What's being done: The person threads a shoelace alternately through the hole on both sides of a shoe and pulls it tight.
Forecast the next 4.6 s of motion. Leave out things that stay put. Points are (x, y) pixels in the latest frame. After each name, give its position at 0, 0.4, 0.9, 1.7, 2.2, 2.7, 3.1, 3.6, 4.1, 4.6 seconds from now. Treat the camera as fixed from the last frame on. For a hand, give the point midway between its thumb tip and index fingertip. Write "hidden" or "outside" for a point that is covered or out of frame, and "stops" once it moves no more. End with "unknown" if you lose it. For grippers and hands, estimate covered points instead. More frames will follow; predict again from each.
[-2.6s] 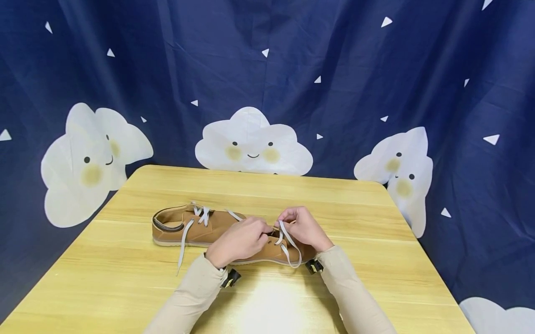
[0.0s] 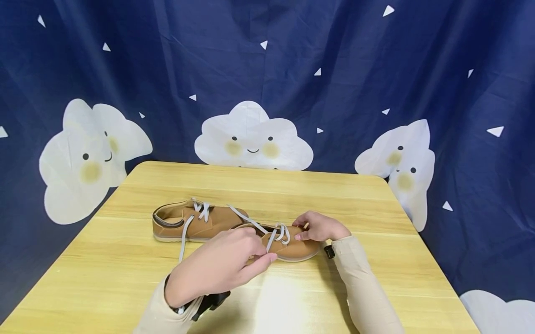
left hand: (259, 265) (251, 268) (247, 276) (271, 227) (278, 225) (278, 226) (277, 220) (271, 239) (270, 236) (267, 235)
right hand: (292, 234) (292, 234) (286, 228) (282, 228) (282, 225) (280, 225) (280, 226) (276, 227) (279, 222) (282, 225)

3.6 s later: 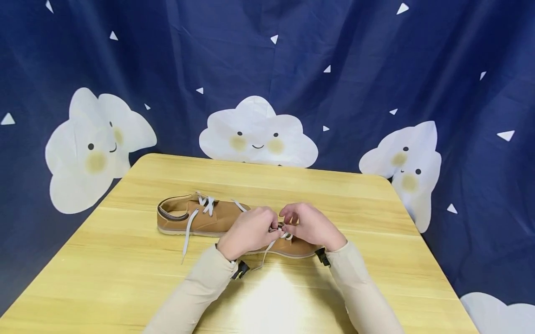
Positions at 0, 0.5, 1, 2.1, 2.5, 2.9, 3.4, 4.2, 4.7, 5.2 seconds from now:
left hand: (276, 236) (275, 233) (272, 232) (265, 230) (269, 237) (273, 247) (277, 235) (274, 231) (273, 230) (276, 243)

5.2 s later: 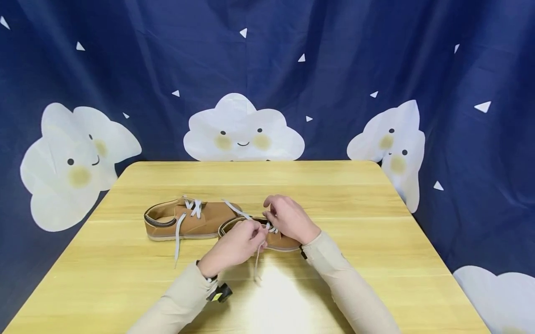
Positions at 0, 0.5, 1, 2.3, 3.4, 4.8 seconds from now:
left hand: (263, 239) (263, 248) (262, 234) (256, 228) (256, 218) (251, 237)
right hand: (264, 211) (272, 206) (277, 212) (270, 219) (270, 210) (254, 228)

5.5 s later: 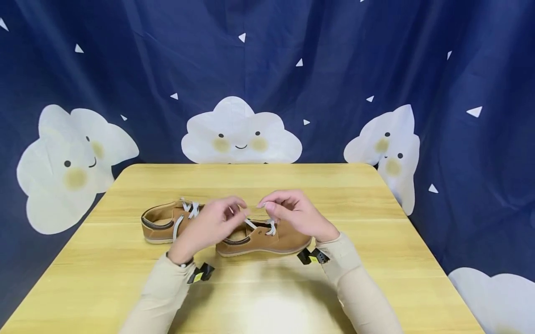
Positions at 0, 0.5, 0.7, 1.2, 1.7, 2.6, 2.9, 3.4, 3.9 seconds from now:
white flat shoelace: (270, 225) (273, 226) (274, 226) (270, 230) (269, 231) (265, 229) (262, 232) (258, 238) (257, 237)
left hand: (248, 214) (254, 239) (254, 238) (254, 239) (252, 236) (251, 250) (253, 266) (227, 310) (214, 310)
right hand: (260, 209) (265, 203) (264, 213) (261, 227) (259, 227) (264, 214) (272, 234) stops

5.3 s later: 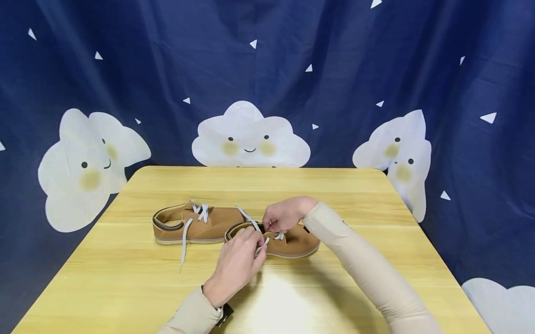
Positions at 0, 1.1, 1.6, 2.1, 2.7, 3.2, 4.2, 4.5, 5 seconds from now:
left hand: (261, 249) (262, 247) (261, 250) (260, 263) (250, 267) (236, 229) (250, 224) (263, 228) (262, 223)
right hand: (273, 234) (270, 234) (272, 232) (284, 227) (288, 237) (254, 225) (251, 179) (271, 179) (275, 224)

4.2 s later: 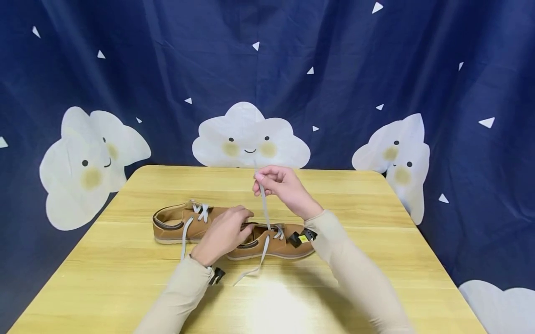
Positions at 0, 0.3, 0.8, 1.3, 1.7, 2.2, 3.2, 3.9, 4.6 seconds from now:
left hand: (251, 225) (264, 228) (263, 223) (263, 223) (263, 223) (266, 223) (252, 197) (235, 183) (269, 214)
right hand: (253, 179) (273, 180) (276, 224) (273, 230) (270, 230) (268, 230) (278, 232) (281, 242) (282, 247)

